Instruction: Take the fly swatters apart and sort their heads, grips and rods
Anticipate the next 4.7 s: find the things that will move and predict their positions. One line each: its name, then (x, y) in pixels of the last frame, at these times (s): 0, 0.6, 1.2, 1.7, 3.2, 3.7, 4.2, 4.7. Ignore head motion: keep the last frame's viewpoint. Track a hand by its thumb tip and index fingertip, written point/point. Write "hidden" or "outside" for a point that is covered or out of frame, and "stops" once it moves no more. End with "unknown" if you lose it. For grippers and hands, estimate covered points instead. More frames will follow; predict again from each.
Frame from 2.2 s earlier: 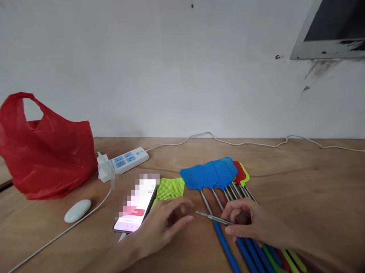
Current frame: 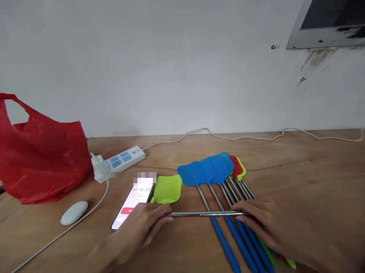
steel telescopic rod: (205, 214) (211, 211) (207, 215) (200, 215) (177, 232) stops
blue mesh swatter head: (191, 174) (191, 174) (191, 174) (191, 174) (198, 162) (194, 159) (201, 162) (204, 165)
steel telescopic rod: (205, 202) (205, 202) (205, 202) (205, 202) (216, 195) (214, 191) (225, 194) (237, 204)
blue swatter grip: (225, 244) (225, 244) (225, 244) (225, 244) (238, 239) (240, 238) (255, 235) (271, 247)
left hand: (171, 213)/(165, 225) (190, 206)/(186, 213) (178, 205)/(188, 204) (183, 210)/(190, 199) (188, 219)/(190, 198) (185, 212)/(189, 198) (189, 210)/(190, 196) (186, 207)/(189, 208)
right hand: (238, 215)/(231, 212) (224, 218)/(223, 225) (217, 223)/(215, 231) (214, 251)/(204, 239) (223, 206)/(220, 203) (222, 206)/(220, 199) (223, 192)/(212, 193) (229, 189)/(237, 214)

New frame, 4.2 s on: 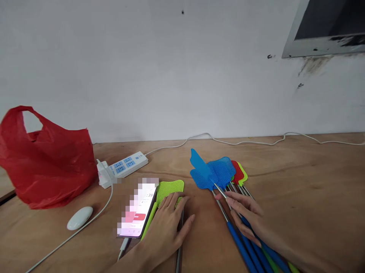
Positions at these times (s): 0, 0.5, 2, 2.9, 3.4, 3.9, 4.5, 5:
blue mesh swatter head: (202, 167) (206, 170) (196, 200) (194, 202) (196, 206) (179, 196) (201, 225) (177, 190)
steel telescopic rod: (227, 199) (239, 210) (241, 225) (236, 214) (243, 210) (243, 203) (234, 211) (238, 207)
blue swatter grip: (258, 241) (273, 254) (290, 261) (287, 234) (281, 213) hidden hidden hidden
left hand: (192, 216)/(192, 201) (189, 213)/(192, 213) (190, 208)/(187, 209) (190, 209)/(187, 198) (185, 205)/(180, 205) (177, 188)/(178, 189) (191, 200)/(190, 199) (170, 182)/(168, 171)
right hand: (225, 198)/(215, 198) (230, 194)/(240, 220) (219, 218)/(219, 218) (214, 212)/(215, 212) (223, 207)/(222, 213) (226, 199)/(226, 207) (213, 215)/(221, 217) (227, 186)/(223, 195)

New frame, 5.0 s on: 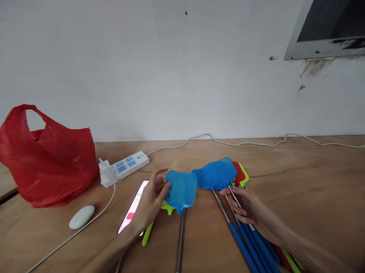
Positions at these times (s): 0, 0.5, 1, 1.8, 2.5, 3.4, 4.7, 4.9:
blue mesh swatter head: (180, 190) (174, 190) stops
steel telescopic rod: (241, 207) (241, 207) (240, 209) (211, 205) (221, 191) (217, 196) (220, 206) (220, 205)
blue swatter grip: hidden hidden hidden (185, 219) (180, 215) (163, 222) (162, 246) (161, 245)
left hand: (172, 181)/(170, 171) (164, 186)/(165, 182) (179, 206)/(178, 194) (193, 219)/(193, 220) (187, 207)/(183, 223) (169, 210)/(165, 216) (177, 221)/(178, 225) (170, 216)/(172, 221)
right hand: (229, 186)/(225, 195) (228, 185)/(226, 195) (231, 184)/(230, 195) (229, 194)/(220, 199) (235, 189)/(233, 188) (231, 190)/(229, 192) stops

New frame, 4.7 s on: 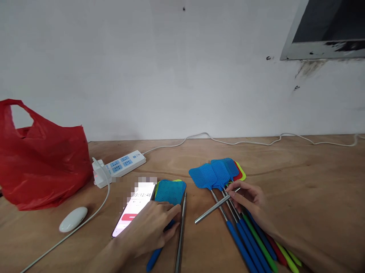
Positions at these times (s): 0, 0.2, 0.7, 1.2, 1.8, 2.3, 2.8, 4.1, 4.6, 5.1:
steel telescopic rod: (217, 205) (217, 205) (212, 205) (207, 212) (207, 213) (206, 209) (213, 202) (217, 211) (204, 233) (181, 233)
blue swatter grip: (159, 247) (158, 246) (146, 250) hidden hidden hidden hidden hidden hidden hidden
left hand: (174, 222)/(175, 225) (167, 217)/(169, 222) (177, 210)/(176, 212) (185, 223)/(184, 229) (189, 223)/(185, 231) (188, 221)/(185, 228) (189, 217)/(183, 231) (193, 236)/(184, 239) (184, 217)/(173, 234) (187, 235)/(174, 240)
right hand: (229, 191)/(228, 194) (229, 190)/(228, 194) (225, 194)/(223, 196) (218, 210)/(215, 206) (220, 205)/(221, 209) (220, 203)/(218, 202) (232, 190)/(228, 192) (233, 185)/(227, 194) (219, 200)/(211, 187) (224, 195)/(218, 199)

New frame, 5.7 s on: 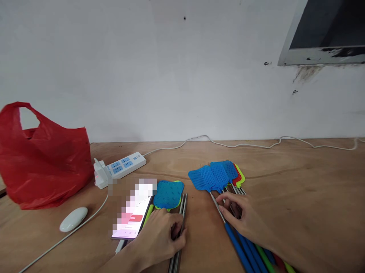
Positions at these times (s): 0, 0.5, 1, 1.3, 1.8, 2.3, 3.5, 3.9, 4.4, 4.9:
steel telescopic rod: (177, 234) (177, 234) (182, 232) (187, 232) (190, 233) stops
steel telescopic rod: (181, 233) (184, 231) (185, 232) (190, 232) (198, 235) stops
blue swatter head with steel rod: (208, 189) (208, 189) (230, 168) (237, 175) (231, 186) (226, 181) (268, 219) (263, 227) (269, 217) (269, 214)
blue swatter grip: (238, 247) (238, 247) (232, 231) (224, 242) (184, 224) (181, 210) (163, 236) (164, 244) (152, 242) (157, 238)
left hand: (181, 231)/(172, 239) (185, 227)/(175, 238) (188, 230)/(177, 240) (189, 227)/(179, 240) (193, 225)/(185, 232) (184, 211)/(182, 219) (181, 234)/(172, 245) (181, 242)/(170, 255) (165, 243)/(159, 248) (165, 240)/(160, 247)
right hand: (219, 206)/(217, 207) (224, 219)/(213, 209) (228, 189)/(228, 178) (233, 181)/(229, 191) (229, 190)/(220, 190) (243, 166)/(241, 152) (237, 222)/(236, 230) (235, 226)/(231, 241) (246, 225)/(244, 230) (248, 219)/(248, 231)

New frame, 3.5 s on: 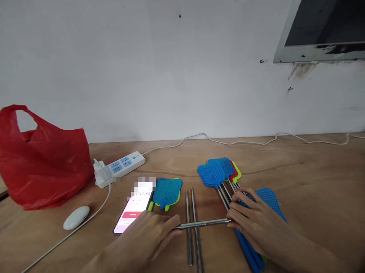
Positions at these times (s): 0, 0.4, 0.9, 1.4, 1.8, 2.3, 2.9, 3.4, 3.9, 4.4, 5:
blue swatter head with steel rod: (259, 211) (256, 218) (261, 209) (261, 206) (259, 208) (243, 211) (236, 215) (222, 207) (234, 204) (232, 182) (227, 191)
blue swatter grip: (163, 230) (164, 237) (152, 235) (157, 232) (162, 232) (161, 226) (162, 233) (174, 225) (184, 235) (162, 224) (156, 226)
left hand: (180, 228)/(171, 238) (180, 235)/(170, 247) (165, 236)/(159, 241) (164, 233)/(160, 240) (170, 234)/(165, 241) (168, 229)/(166, 235) (171, 235)/(168, 242) (182, 226)/(178, 233) (191, 233)/(185, 250) (168, 212)/(160, 228) (153, 227)/(160, 214)
right hand: (232, 215)/(231, 222) (230, 218)/(227, 232) (240, 217)/(239, 222) (242, 212)/(242, 222) (236, 212)/(241, 222) (241, 212)/(236, 196) (242, 208)/(240, 208) (234, 189)/(239, 165) (220, 215)/(210, 216) (240, 206)/(223, 206) (230, 205)/(218, 210)

